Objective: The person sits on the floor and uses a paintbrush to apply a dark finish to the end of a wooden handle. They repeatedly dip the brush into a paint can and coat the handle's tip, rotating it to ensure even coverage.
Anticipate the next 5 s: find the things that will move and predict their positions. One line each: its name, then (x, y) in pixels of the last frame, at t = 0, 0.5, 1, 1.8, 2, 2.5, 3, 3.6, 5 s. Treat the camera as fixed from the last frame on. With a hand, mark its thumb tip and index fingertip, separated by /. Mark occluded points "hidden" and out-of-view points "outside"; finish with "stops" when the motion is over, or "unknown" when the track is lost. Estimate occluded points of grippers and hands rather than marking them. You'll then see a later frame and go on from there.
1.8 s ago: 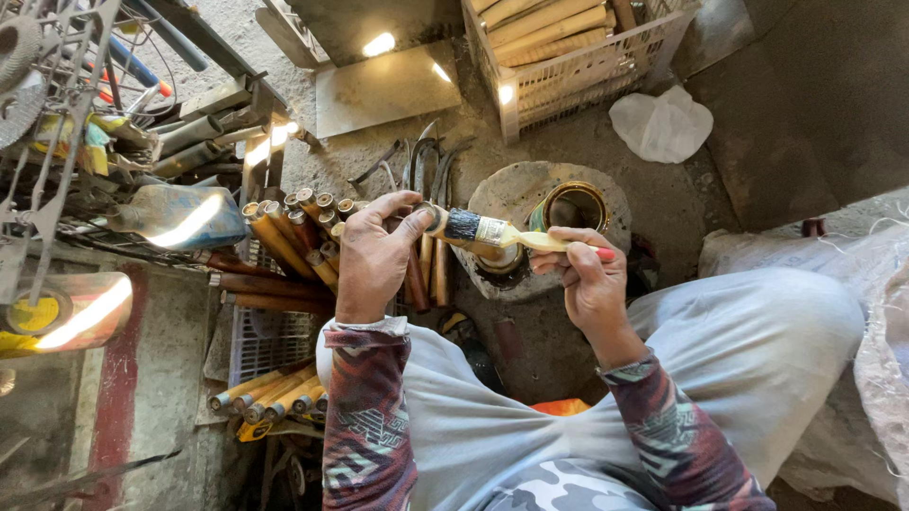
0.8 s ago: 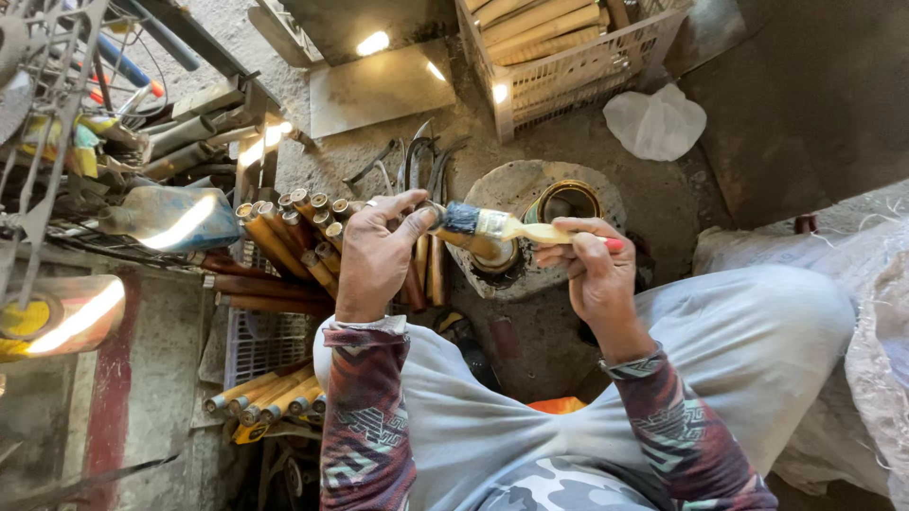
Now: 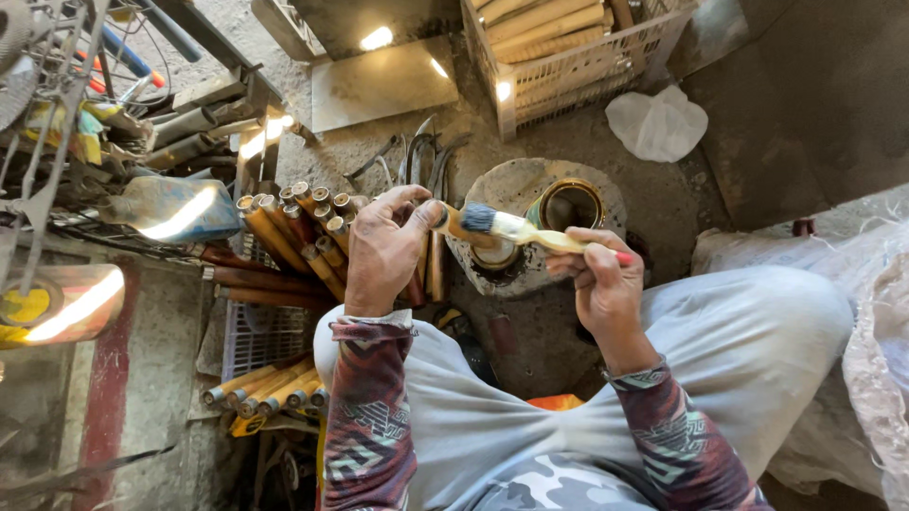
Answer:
paintbrush with red-tipped handle: (544, 238) (535, 245) (549, 238) (557, 239) (551, 228) (554, 238) (556, 224) (566, 246) (616, 222)
left hand: (435, 208)/(427, 199) (435, 204)/(427, 198) (437, 208)/(427, 204) (446, 202)/(434, 200) (447, 199)/(438, 198) (451, 203)/(441, 195) (458, 211)/(437, 197) stops
right hand: (590, 252)/(570, 240) (583, 251)/(563, 240) (593, 243)/(573, 232) (603, 240)/(579, 228) (601, 232)/(577, 221) (602, 246)/(578, 234) (600, 231)/(578, 219) (611, 247)/(588, 234) (647, 224)/(630, 216)

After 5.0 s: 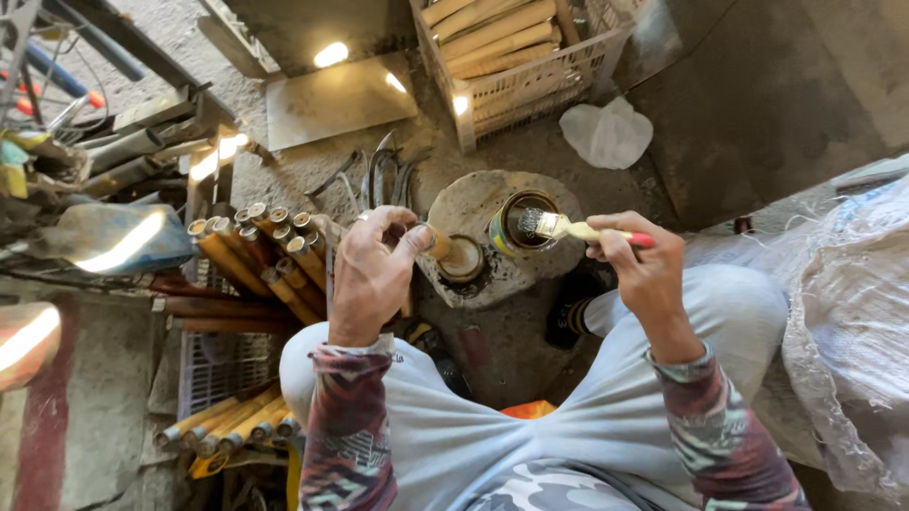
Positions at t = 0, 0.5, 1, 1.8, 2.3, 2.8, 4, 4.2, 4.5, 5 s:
paintbrush with red-tipped handle: (579, 230) (526, 224) (533, 222) (559, 228) (585, 254) (542, 247) (535, 238) (529, 245) (544, 239) (546, 250)
wooden handle with metal ferrule: (439, 244) (421, 238) (423, 238) (425, 241) (432, 241) (444, 234) (443, 233) (442, 232) (449, 232) (457, 233)
left hand: (425, 233)/(411, 219) (414, 224)/(415, 206) (425, 221)/(409, 205) (423, 210)/(410, 207) (425, 201)/(418, 208) (429, 204)/(413, 202) (433, 203)/(413, 217) (436, 199)/(415, 216) (443, 199)/(422, 204) (455, 208)/(444, 202)
right hand: (608, 231)/(592, 224) (522, 221)/(524, 224) (531, 214)/(531, 220) (566, 219)/(564, 216) (603, 253)/(591, 242) (587, 257)/(565, 240) (579, 250)/(556, 235) (572, 256)/(552, 239) (588, 251)/(565, 236) (586, 258)/(565, 244)

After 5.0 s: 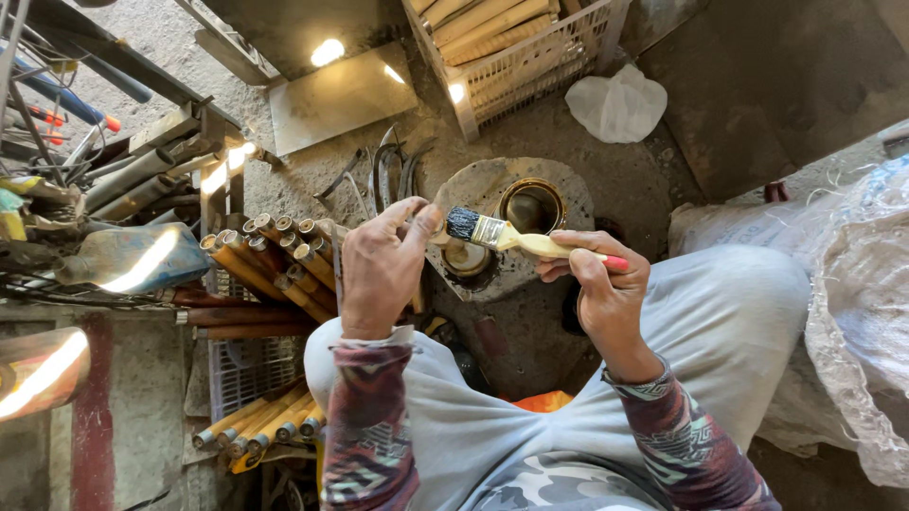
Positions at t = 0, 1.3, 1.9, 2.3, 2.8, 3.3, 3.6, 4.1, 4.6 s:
paintbrush with red-tipped handle: (535, 244) (533, 245) (525, 250) (540, 239) (512, 227) (497, 237) (504, 243) (506, 237) (514, 247)
wooden handle with metal ferrule: (440, 234) (441, 231) (440, 232) (439, 228) (434, 234) (424, 234) stops
left hand: (435, 208)/(426, 202) (441, 236)/(413, 208) (438, 234)/(416, 203) (422, 211)/(393, 191) (413, 221)/(389, 211) (408, 225)/(380, 213) (397, 218)/(383, 215) (401, 218)/(387, 217) (404, 217)/(392, 221)
right hand: (577, 249)/(556, 235) (579, 248)/(555, 233) (568, 257)/(546, 245) (581, 247)/(561, 234) (557, 235)/(535, 224) (544, 239)/(523, 231) (543, 241)/(525, 234) (551, 242)/(531, 232) (560, 245)/(538, 236)

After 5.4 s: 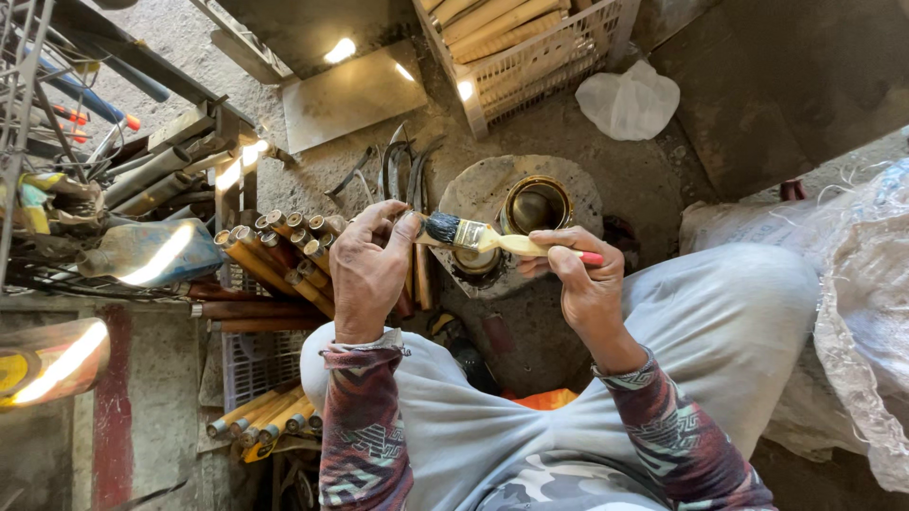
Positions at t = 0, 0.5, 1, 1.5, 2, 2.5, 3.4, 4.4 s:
paintbrush with red-tipped handle: (513, 244) (509, 243) (552, 215) (527, 219) (546, 218) (583, 233) (530, 233) (517, 249)
wooden handle with metal ferrule: (432, 236) (432, 232) (424, 238) (410, 240) (418, 243) (418, 245) (436, 234) (431, 235)
right hand: (558, 247)/(536, 238) (549, 242)/(528, 235) (565, 208)/(556, 204) (519, 216)/(523, 214) (547, 215)/(548, 210) (607, 232)/(596, 226) (579, 243)/(557, 227) (563, 258)/(541, 242)

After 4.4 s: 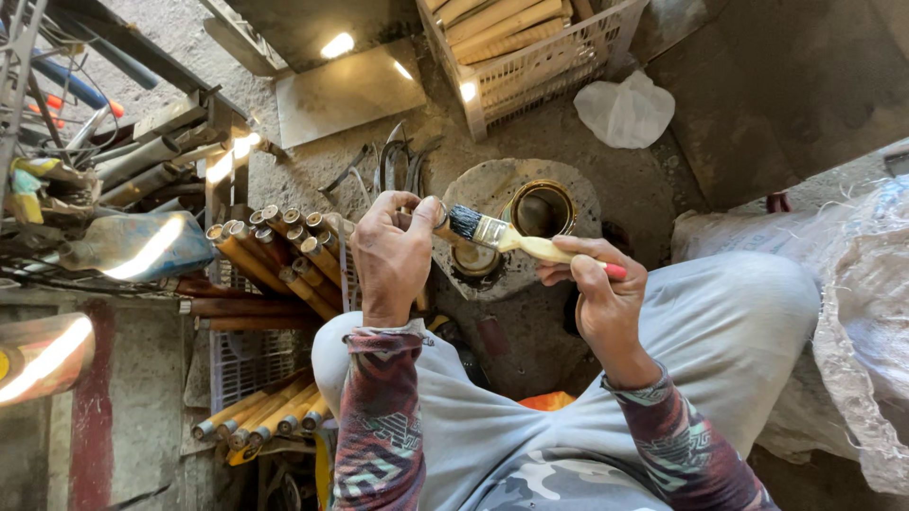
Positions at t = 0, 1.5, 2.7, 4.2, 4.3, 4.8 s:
paintbrush with red-tipped handle: (535, 247) (541, 253) (522, 240) (514, 255) stops
left hand: (432, 200)/(420, 204) (428, 198)/(415, 207) (407, 205)/(404, 192) (429, 209)/(398, 217) (428, 208)/(395, 214) (438, 208)/(404, 219)
right hand: (582, 257)/(560, 241) (588, 262)/(565, 248) (569, 254)/(549, 243) (559, 263)/(541, 251) stops

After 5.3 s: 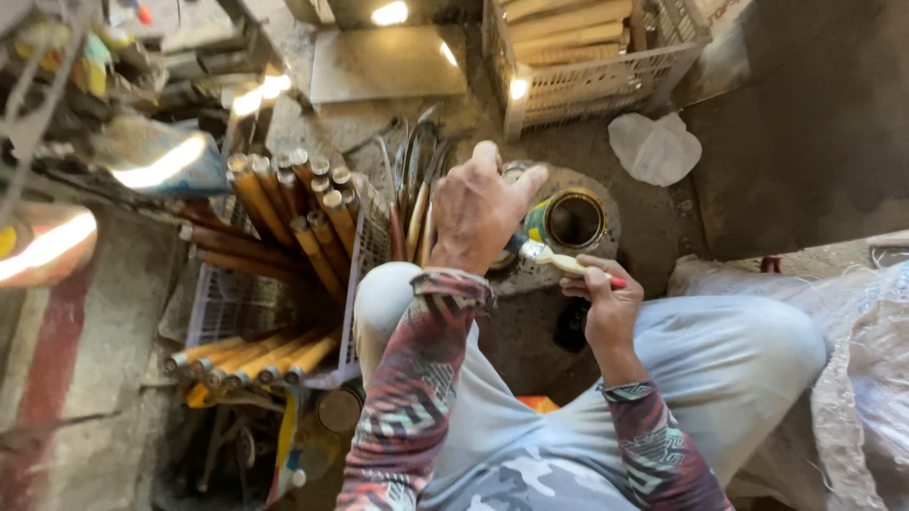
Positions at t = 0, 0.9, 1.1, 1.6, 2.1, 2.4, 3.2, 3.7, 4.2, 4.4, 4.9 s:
paintbrush with red-tipped handle: (562, 263) (588, 217) (580, 215) (579, 220) (611, 218) (636, 231) (634, 255) (570, 235) (576, 246) (579, 225) (563, 249)
left hand: (544, 170)/(498, 166) (531, 184)/(504, 171) (528, 187)/(510, 172) (530, 175)/(511, 161) (533, 197)/(517, 164) (532, 182)/(503, 177) (519, 167)/(488, 157) (517, 167)/(487, 164) (513, 164)/(482, 164) (510, 166)/(480, 161) (485, 173)/(458, 155)
right hand: (595, 265)/(583, 255) (586, 212)/(587, 209) (574, 212)/(575, 211) (572, 217)/(578, 220) (619, 207)/(616, 210) (652, 225)/(641, 223) (672, 273)/(656, 257) (614, 254)/(597, 236) (602, 255)/(586, 244) (620, 238)/(601, 224) (591, 255)/(578, 248)

